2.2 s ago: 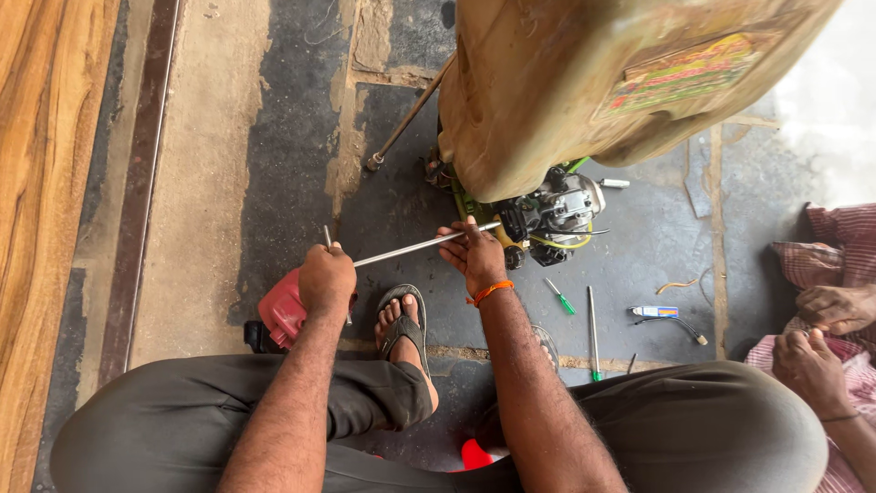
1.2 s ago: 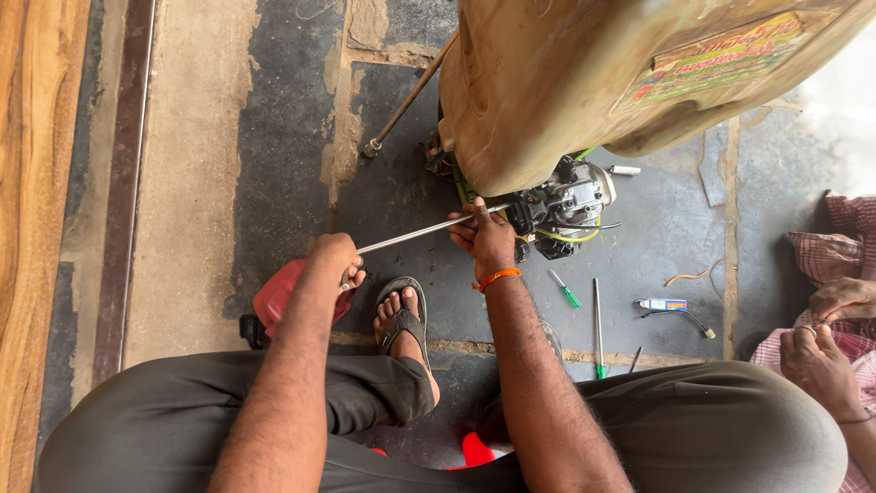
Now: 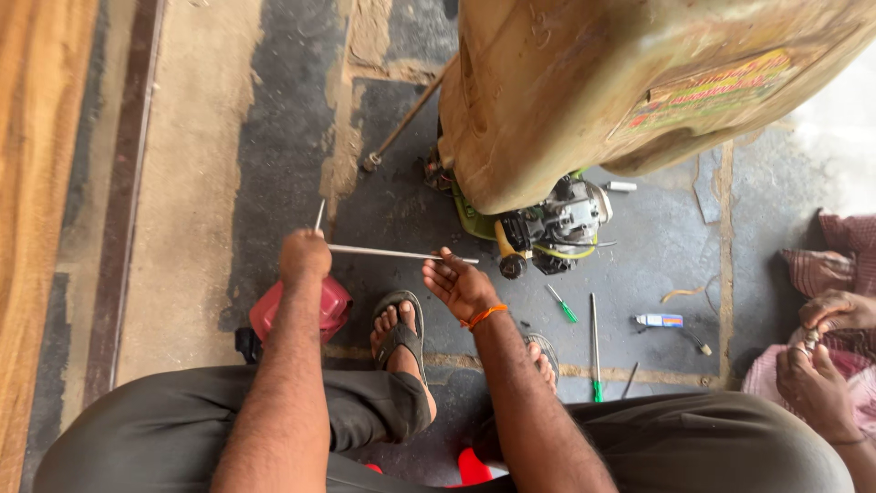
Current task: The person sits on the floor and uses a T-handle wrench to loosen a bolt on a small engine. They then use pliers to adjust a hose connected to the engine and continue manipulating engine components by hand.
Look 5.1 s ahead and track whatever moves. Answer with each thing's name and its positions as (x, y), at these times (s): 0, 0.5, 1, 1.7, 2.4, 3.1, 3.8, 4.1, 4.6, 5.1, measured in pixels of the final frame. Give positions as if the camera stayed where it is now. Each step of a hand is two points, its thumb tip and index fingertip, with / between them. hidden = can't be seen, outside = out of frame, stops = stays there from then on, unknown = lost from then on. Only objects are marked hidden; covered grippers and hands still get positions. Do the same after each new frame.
steel T-handle wrench: (390, 253) (402, 246) (421, 227) stops
short black rubber hose: (583, 245) (583, 245) hidden hidden hidden (517, 280) (519, 278) (519, 282) (500, 303) (494, 308)
yellow-green fuel tube: (568, 256) (568, 256) (568, 256) (568, 256) (503, 309) hidden hidden hidden hidden hidden
left hand: (320, 223)/(322, 238) (335, 192)/(334, 206) (378, 205)/(387, 227) (524, 270)/(526, 271) (495, 259)/(495, 270) (443, 286)/(434, 289) (461, 283)/(451, 289) (464, 287)/(452, 292) (504, 263)/(497, 259) (505, 256)/(509, 266)
right hand: (445, 240)/(428, 241) (447, 252)/(427, 255) (534, 257)/(556, 257) (556, 278)/(561, 274) (538, 272)/(535, 256) (517, 239)/(515, 246) (523, 233)/(523, 250) (523, 241)/(521, 251) (513, 261)/(510, 264) (502, 255)/(508, 267)

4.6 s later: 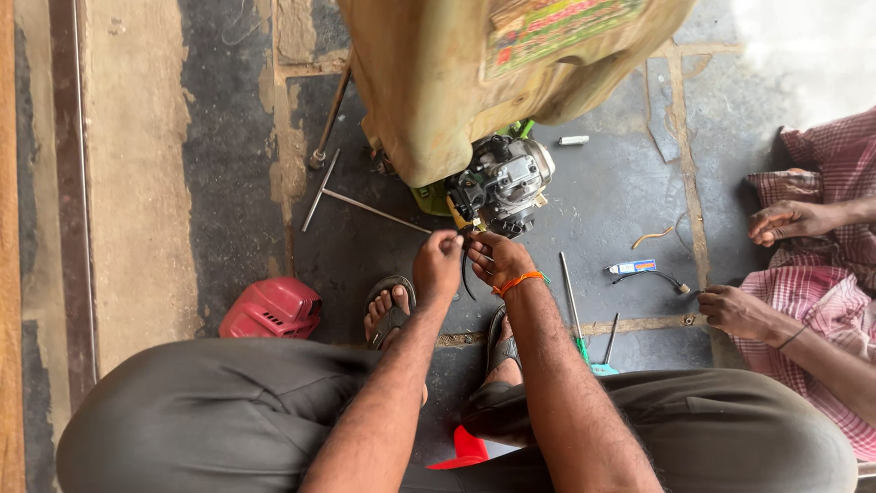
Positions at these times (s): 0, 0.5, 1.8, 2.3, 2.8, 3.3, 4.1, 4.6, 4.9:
pink-handled pliers: hidden hidden hidden (712, 479) (730, 484) outside (574, 303) (527, 302) (495, 289)
short black rubber hose: (464, 271) (461, 278) (408, 250) (388, 240) (391, 246) hidden hidden hidden (455, 216)
left hand: (461, 231)/(455, 228) (463, 224)/(467, 233) (426, 199)/(426, 208) (414, 200)/(413, 208) (409, 216)/(408, 219) (437, 206)/(436, 213) (460, 213)/(458, 224) (458, 202)/(455, 209) (456, 204)/(453, 210)
right hand: (473, 228)/(470, 231) (464, 224)/(471, 236) (538, 432)/(522, 426) outside outside outside (566, 343)/(536, 319) (528, 328)/(505, 332) (488, 309)/(485, 302)

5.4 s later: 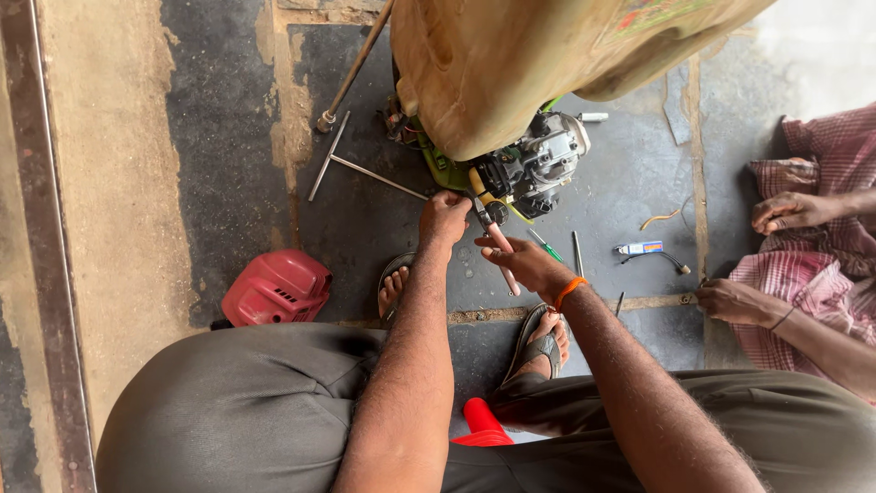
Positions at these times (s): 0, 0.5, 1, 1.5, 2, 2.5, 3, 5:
pink-handled pliers: (494, 237) (494, 235) (493, 232) (472, 291) (480, 294) stops
short black rubber hose: (472, 195) (471, 198) (470, 201) (474, 199) hidden hidden hidden (409, 232)
left hand: (477, 191)/(472, 197) (475, 194)/(466, 197) (483, 195)/(475, 190) (478, 191)/(474, 191) (482, 202)/(480, 197) (469, 205)/(467, 195) (427, 225)/(422, 220) unknown
right hand: (483, 250)/(478, 242) (478, 248)/(480, 236) (482, 246)/(486, 255) (465, 303)/(461, 299) (493, 224)/(490, 200) (488, 218)/(483, 207) (505, 200)/(506, 195) (500, 206)/(504, 194)

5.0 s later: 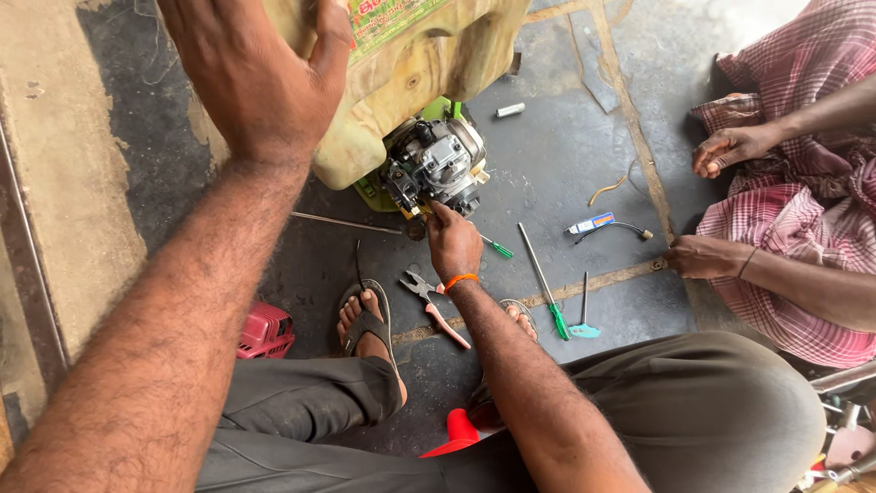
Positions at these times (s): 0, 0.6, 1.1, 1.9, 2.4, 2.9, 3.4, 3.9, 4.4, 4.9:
pink-handled pliers: (434, 304) (434, 304) (434, 304) (436, 303) (424, 269) (419, 237) (417, 237) (417, 237) (417, 309) (424, 321)
right hand: (430, 216)/(434, 204) (428, 212)/(426, 202) (431, 223)/(427, 210) (437, 311)/(452, 287) (447, 276)/(447, 281) (432, 247)/(439, 249) (424, 243)/(437, 241) (422, 254)/(427, 256) (425, 327)/(427, 325) (422, 230)/(412, 204)

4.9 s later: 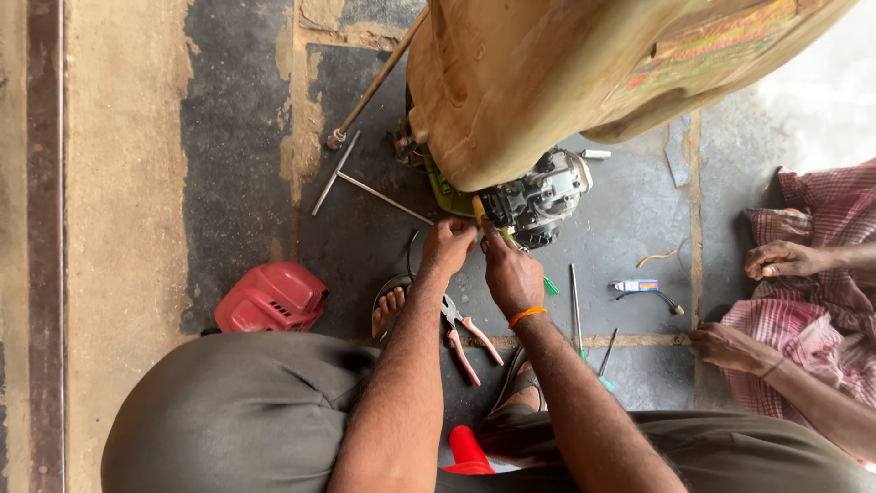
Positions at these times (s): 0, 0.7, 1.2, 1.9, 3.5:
left hand: (484, 219)/(478, 225) (483, 223)/(480, 223) (458, 218)/(461, 229) (490, 222)/(483, 222) (443, 177)/(416, 146)
right hand: (489, 248)/(486, 218) (491, 241)/(483, 221) (484, 235)/(479, 224) (506, 240)/(512, 233) (491, 230)/(494, 216)

